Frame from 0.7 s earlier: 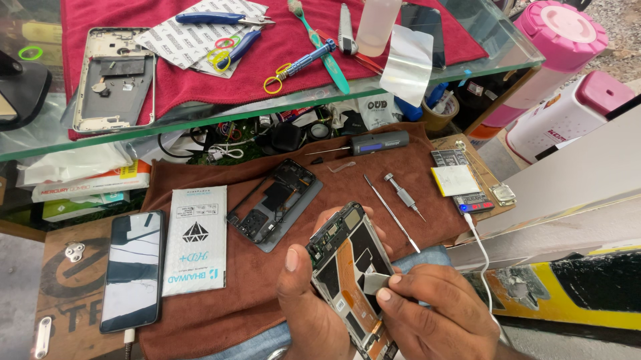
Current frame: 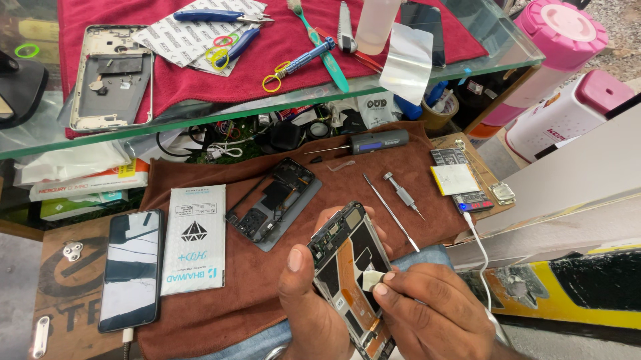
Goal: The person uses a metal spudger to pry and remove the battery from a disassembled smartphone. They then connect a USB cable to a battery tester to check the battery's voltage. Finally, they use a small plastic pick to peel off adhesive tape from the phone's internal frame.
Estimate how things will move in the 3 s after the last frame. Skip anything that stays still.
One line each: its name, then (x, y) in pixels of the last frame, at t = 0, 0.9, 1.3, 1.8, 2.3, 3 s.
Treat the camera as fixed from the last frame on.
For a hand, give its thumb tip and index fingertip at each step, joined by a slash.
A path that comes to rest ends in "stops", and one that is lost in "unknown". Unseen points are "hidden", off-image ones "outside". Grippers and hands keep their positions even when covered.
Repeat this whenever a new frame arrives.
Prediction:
left hand: (293, 243)/(365, 217) (314, 244)/(370, 223) (325, 238)/(372, 226) (309, 232)/(368, 220) (307, 230)/(367, 220) (313, 226)/(361, 218)
right hand: (382, 295)/(384, 285) (388, 279)/(383, 265) (382, 277)/(377, 259) (398, 258)/(400, 230) (406, 253)/(398, 232) (380, 272)/(382, 260)

